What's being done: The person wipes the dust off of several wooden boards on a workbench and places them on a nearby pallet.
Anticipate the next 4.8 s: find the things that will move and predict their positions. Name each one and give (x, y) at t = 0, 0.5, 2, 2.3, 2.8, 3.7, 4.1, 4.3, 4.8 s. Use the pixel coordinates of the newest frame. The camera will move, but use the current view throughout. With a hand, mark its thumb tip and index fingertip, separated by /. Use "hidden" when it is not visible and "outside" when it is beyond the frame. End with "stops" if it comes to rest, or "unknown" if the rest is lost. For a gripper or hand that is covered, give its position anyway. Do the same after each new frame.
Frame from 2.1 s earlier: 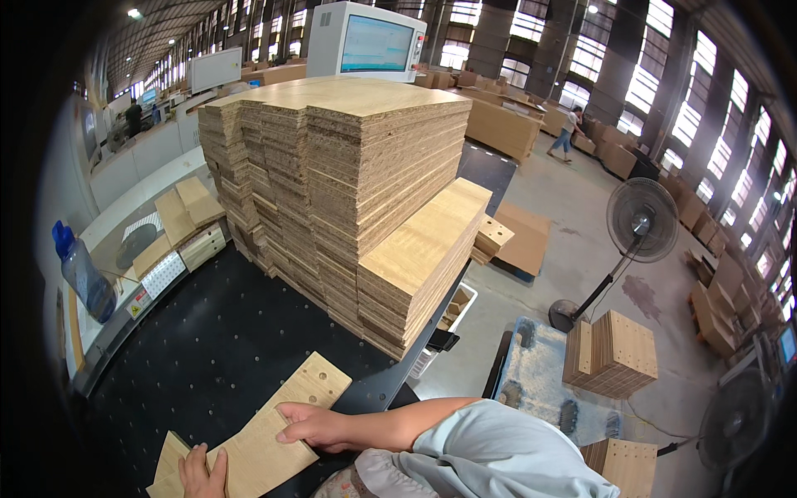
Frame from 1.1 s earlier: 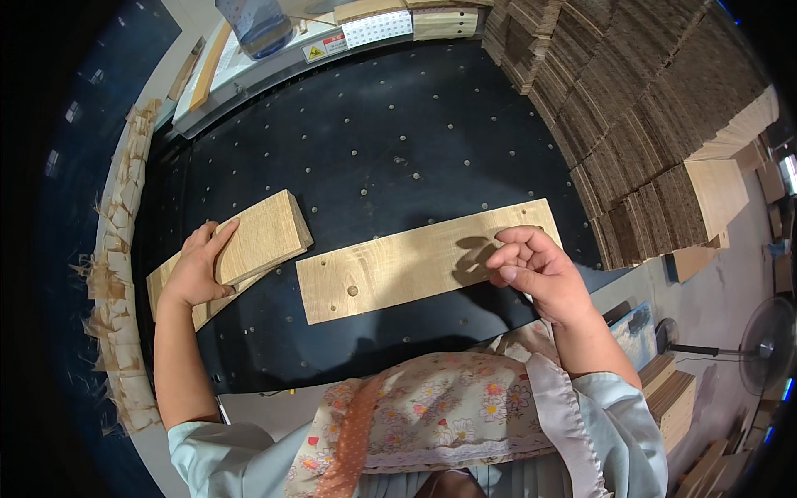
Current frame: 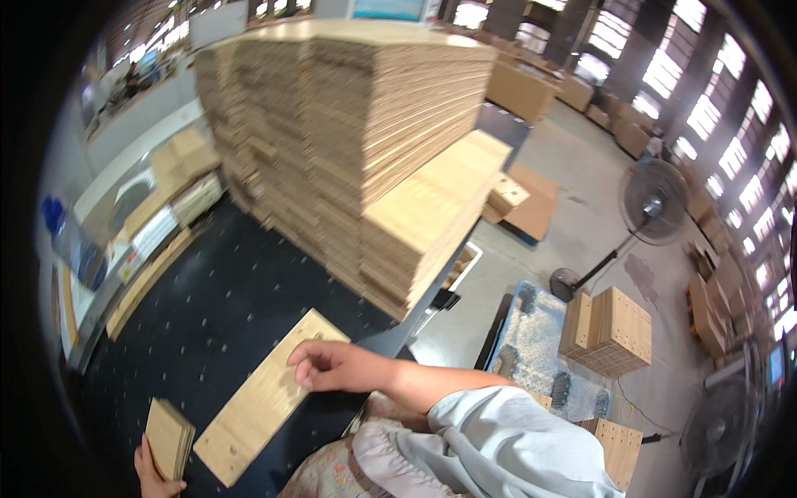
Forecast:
pair of plain wooden boards: (167, 446) (159, 473) (159, 473) (159, 473) (159, 473) (127, 391) (115, 363) (109, 359) (101, 357)
wooden board with drilled holes: (147, 280) (147, 280) (162, 286) (202, 293) (251, 344) (267, 347) stops
left hand: (177, 482)/(143, 434) (133, 386)/(111, 366) (156, 292)/(149, 299) (184, 314)/(174, 316) (190, 382)/(172, 358) (146, 417)/(119, 367) (118, 371)/(109, 346) (123, 365)/(116, 367) (108, 342)/(108, 356)
right hand: (303, 383)/(289, 367) (290, 400)/(271, 367) (307, 408)/(287, 376) (296, 403)/(279, 372) (277, 388)/(253, 352) (278, 395)/(257, 358) (282, 398)/(260, 359) (282, 397)/(259, 359) (291, 395)/(265, 356)

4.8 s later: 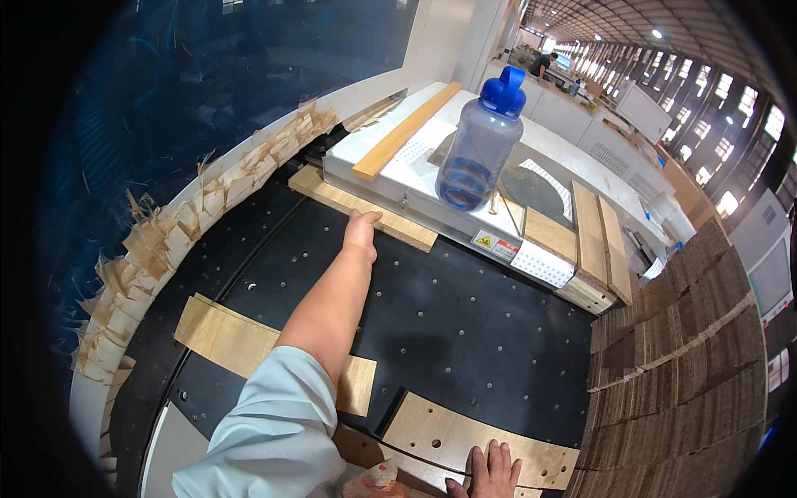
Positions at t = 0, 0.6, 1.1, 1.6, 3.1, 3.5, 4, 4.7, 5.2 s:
pair of plain wooden boards: (361, 210) (360, 210) (362, 210) (360, 209) (322, 190) stops
left hand: (382, 214)/(361, 209) (387, 217)/(359, 210) (391, 218)/(364, 211) (392, 220)/(360, 210) (518, 438)/(540, 402) outside/(634, 476) outside/(634, 488) outside/(618, 489) outside/(510, 490)
right hand: (448, 485)/(477, 450) (447, 483)/(476, 449) (450, 482)/(479, 448) (448, 481)/(479, 447) outside outside outside outside outside

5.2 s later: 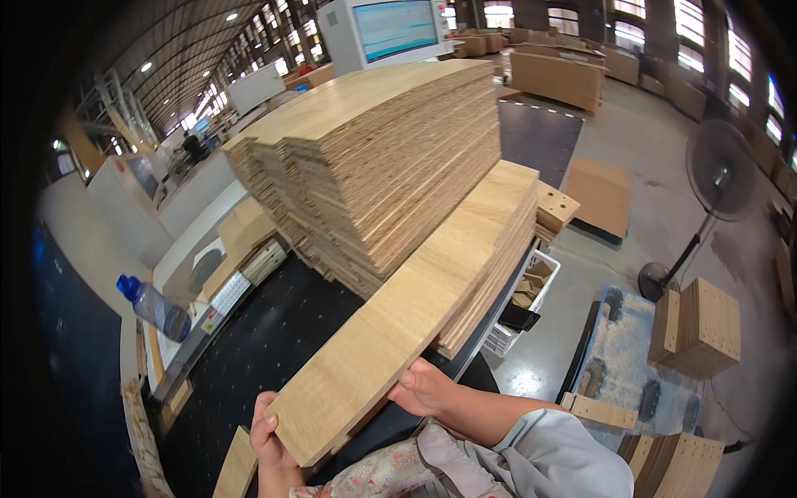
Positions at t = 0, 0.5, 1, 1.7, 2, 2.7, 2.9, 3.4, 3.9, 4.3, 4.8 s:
plain wooden board: (392, 324) (347, 364) (245, 359) (230, 409) (228, 403) (229, 396) (239, 388) (200, 429) (204, 436) (214, 443) (220, 455)
plain wooden board: hidden hidden (249, 357) (280, 369) (277, 365) (259, 369) (256, 374) (207, 414) (207, 427) (219, 435) (218, 446)
left hand: (272, 416)/(281, 400) (300, 467)/(289, 437) (311, 439)/(281, 406) (257, 466)/(281, 413) (262, 475)/(287, 415) (288, 469)/(283, 415) (328, 453)/(278, 407) (292, 464)/(257, 410) outside/(252, 436) (244, 497)/(255, 435) outside/(202, 452)
right hand: (403, 376)/(365, 345) (348, 408)/(300, 319) (248, 407)/(245, 342) (284, 327)/(256, 367) (301, 330)/(261, 372) (276, 388)/(259, 370) (258, 418)/(252, 364) (248, 457)/(226, 384) (234, 428)/(223, 389) (239, 423)/(228, 413) (309, 381)/(302, 368)

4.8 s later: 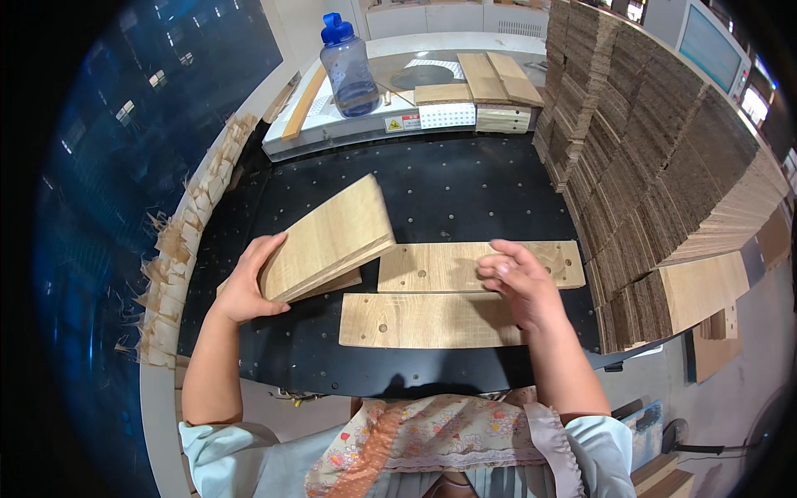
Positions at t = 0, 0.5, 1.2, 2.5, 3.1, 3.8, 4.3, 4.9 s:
plain wooden board: (318, 258) (297, 278) (300, 274) (283, 278) stops
plain wooden board: (318, 243) (294, 269) (298, 266) (282, 271) stops
plain wooden board: (704, 288) (704, 288) (704, 288) (704, 292) (606, 326) (441, 252) (387, 248) (389, 250)
plain wooden board: hidden hidden hidden (685, 296) (567, 323) (449, 240) (478, 225) (477, 227)
left hand: (285, 311)/(287, 235) (271, 318)/(275, 251) (287, 304)/(290, 238) (612, 325)/(619, 256) (411, 390)/(396, 287) (445, 328)/(445, 238) (360, 275)/(436, 231) (346, 255)/(434, 217)
right hand: (499, 265)/(493, 244) (509, 283)/(502, 267) (508, 313)/(502, 297) (634, 360)/(652, 335) (550, 365)/(529, 295) (444, 325)/(464, 235) (503, 279)/(459, 241) (533, 242)/(451, 227)

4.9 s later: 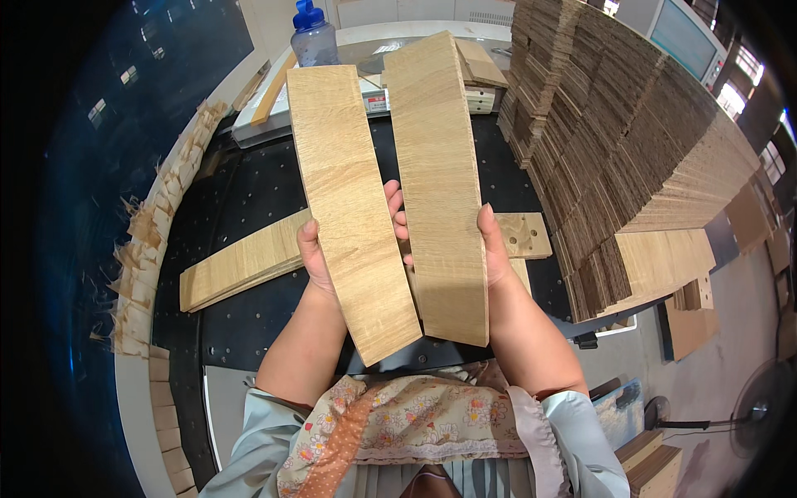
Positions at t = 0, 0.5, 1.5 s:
plain wooden board: (351, 212) (360, 197) (351, 180)
plain wooden board: (438, 193) (438, 187) (368, 186)
left hand: (309, 223)/(396, 186) (328, 229)/(403, 188) (364, 257)/(339, 156)
right hand: (493, 203)/(413, 196) (486, 221)/(411, 199) (345, 298)/(371, 196)

